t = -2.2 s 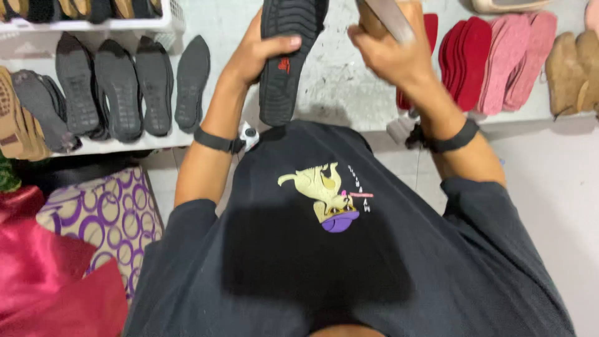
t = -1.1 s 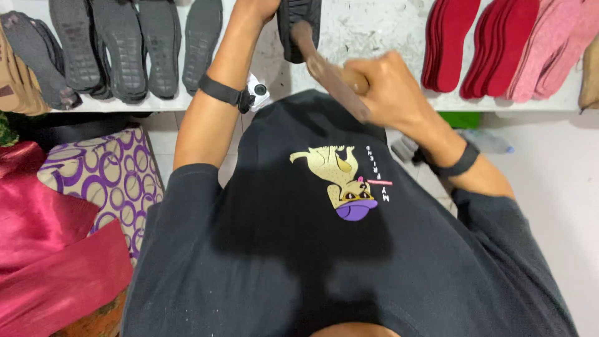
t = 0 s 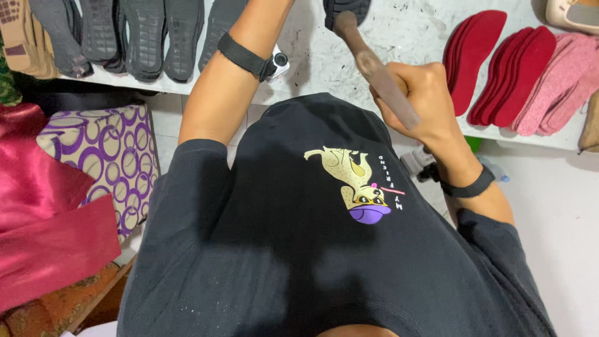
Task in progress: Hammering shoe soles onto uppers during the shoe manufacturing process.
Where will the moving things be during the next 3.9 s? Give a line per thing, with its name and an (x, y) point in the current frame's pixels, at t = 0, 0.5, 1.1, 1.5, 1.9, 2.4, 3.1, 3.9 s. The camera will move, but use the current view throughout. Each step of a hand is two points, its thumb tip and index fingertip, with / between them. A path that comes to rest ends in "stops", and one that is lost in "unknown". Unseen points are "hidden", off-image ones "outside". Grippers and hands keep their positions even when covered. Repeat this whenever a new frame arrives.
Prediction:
wooden-handled cobbler's hammer: (379, 77) (393, 57) (424, 31) (390, 26) (373, 24) (370, 31) hidden hidden
black-soled shoe on a wooden last: hidden (338, 12) (327, 42) (320, 47) (315, 36) (311, 10) outside outside
right hand: (377, 92)/(381, 97) (396, 82)/(398, 79) (396, 37)/(402, 29) unknown

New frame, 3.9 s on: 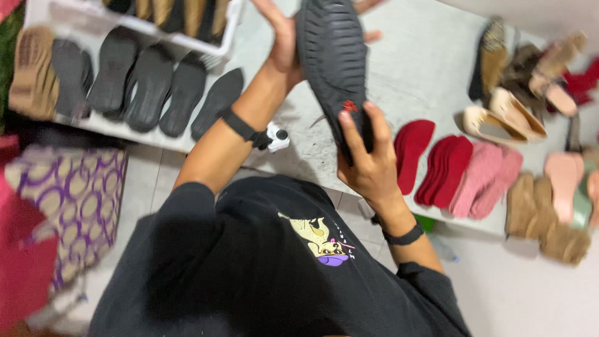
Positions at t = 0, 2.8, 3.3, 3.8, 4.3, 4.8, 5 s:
black-soled shoe on a wooden last: (337, 75) outside outside stops
right hand: (345, 141)/(342, 114) outside outside (201, 34)/(201, 20) (294, 119)/(307, 106) (360, 156)/(378, 145) (399, 153)/(416, 146)

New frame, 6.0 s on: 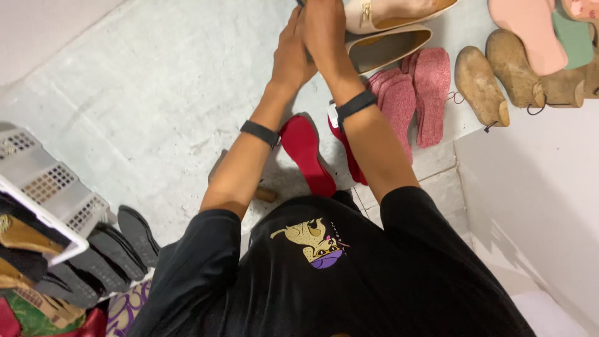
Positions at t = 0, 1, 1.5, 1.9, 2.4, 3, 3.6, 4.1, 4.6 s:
patterned black shoe on a wooden last: (304, 6) (263, 71) (236, 215) (236, 220) (221, 215) (199, 223) (213, 210) (216, 205) (231, 187)
left hand: (325, 56)/(308, 10) (246, 92)/(249, 85) (232, 246)/(222, 238) (227, 266)/(210, 253) (209, 272)/(204, 254) (200, 278)/(182, 259) (205, 264)/(178, 248) (184, 260)/(191, 240) (223, 233)/(218, 210)
right hand: (304, 8)/outside (274, 106)/(278, 88) (249, 266)/(232, 258) (232, 278)/(226, 254) (217, 291)/(212, 257) (211, 297)/(195, 276) (222, 282)/(199, 253) (226, 264)/(203, 237) (231, 253)/(216, 223)

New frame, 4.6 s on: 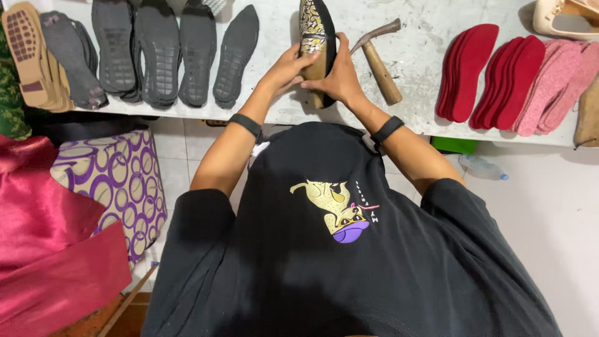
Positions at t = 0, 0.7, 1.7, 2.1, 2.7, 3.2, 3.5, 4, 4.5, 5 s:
patterned black shoe on a wooden last: (318, 45) (329, 55) (313, 67) (313, 67) (326, 52) (316, 57) (310, 64) (299, 64) (327, 40) (345, 31)
black rubber sole with red logo: (159, 51) (159, 51) (136, 68) (208, 63) (356, 42) (348, 48) (336, 57) (307, 54) (327, 34) (354, 27)
left hand: (315, 58)/(311, 42) (259, 52)/(250, 28) (161, 102)/(139, 88) (229, 88)/(217, 72) (346, 93)/(331, 64) (350, 97)/(336, 58) (324, 87)/(307, 56) (307, 53)/(296, 42) (312, 0)/outside outside
right hand: (306, 83)/(336, 32) (315, 73)/(336, 49) (198, 101)/(200, 94) (241, 80)/(245, 73) (343, 68)/(358, 39) (340, 73)/(348, 36) (329, 88)/(342, 38) (304, 108)/(316, 48) (333, 77)/(343, 45) (354, 72)/(371, 29)

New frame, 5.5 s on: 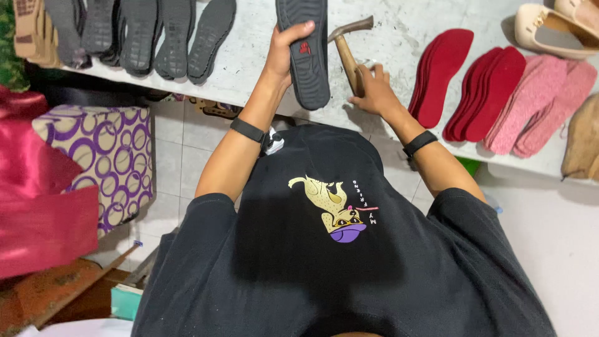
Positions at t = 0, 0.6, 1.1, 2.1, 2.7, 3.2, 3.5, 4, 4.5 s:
wooden-handled cobbler's hammer: (347, 58) (375, 56) (336, 80) (342, 65) (363, 36) (336, 61) (331, 72) (326, 75) (339, 56)
patterned black shoe on a wooden last: (307, 45) (275, 47) (281, 35) (283, 47) (300, 54) (305, 55) (308, 54) (301, 54) (303, 59)
black rubber sole with red logo: (305, 43) (278, 48) (272, 33) (271, 41) (291, 46) (295, 50) (300, 51) (297, 54) (295, 59)
left hand: (305, 25)/(311, 16) (283, 39)/(286, 20) (277, 31)/(284, 4) (277, 48)/(290, 12) (295, 54)/(308, 15) (300, 57)/(311, 11) (305, 63)/(315, 26) (297, 63)/(309, 30) (300, 69)/(311, 33)
right hand: (345, 105)/(354, 64) (371, 103)/(379, 93) (317, 101)/(327, 90) (310, 78)/(321, 66) (333, 51)/(350, 38) (320, 74)/(333, 76) (325, 93)/(332, 90) (327, 104)/(333, 100) (325, 88)/(335, 82)

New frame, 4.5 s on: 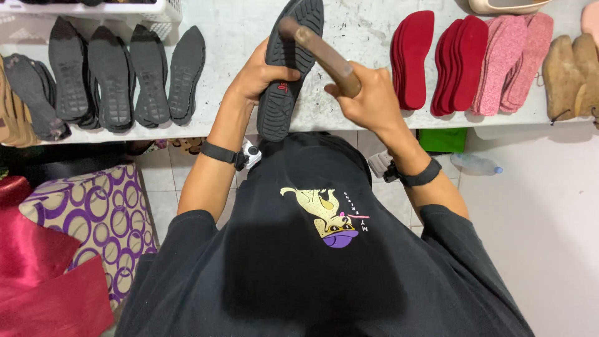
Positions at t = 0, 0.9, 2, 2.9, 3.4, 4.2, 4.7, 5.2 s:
wooden-handled cobbler's hammer: (324, 56) (319, 78) (347, 40) (339, 67) (329, 92) (314, 118) (318, 109) (313, 101)
patterned black shoe on a wooden last: (288, 67) (285, 68) (283, 64) (274, 57) (278, 56) (273, 52) (282, 51) (276, 51)
black rubber sole with red logo: (288, 67) (285, 68) (283, 64) (273, 57) (277, 56) (273, 52) (282, 51) (276, 51)
left hand: (295, 76)/(298, 39) (291, 75)/(292, 38) (291, 74)/(294, 35) (283, 58)/(285, 23) (284, 40)/(282, 25) (266, 32)/(268, 30) (286, 37)/(277, 10) (280, 36)/(272, 5)
right hand: (329, 87)/(337, 79) (334, 98)/(344, 92) (341, 76)/(350, 60) (334, 101)/(341, 76) (329, 119)/(333, 101) (334, 141)/(338, 135) (327, 132)/(335, 129) (336, 120)/(336, 111)

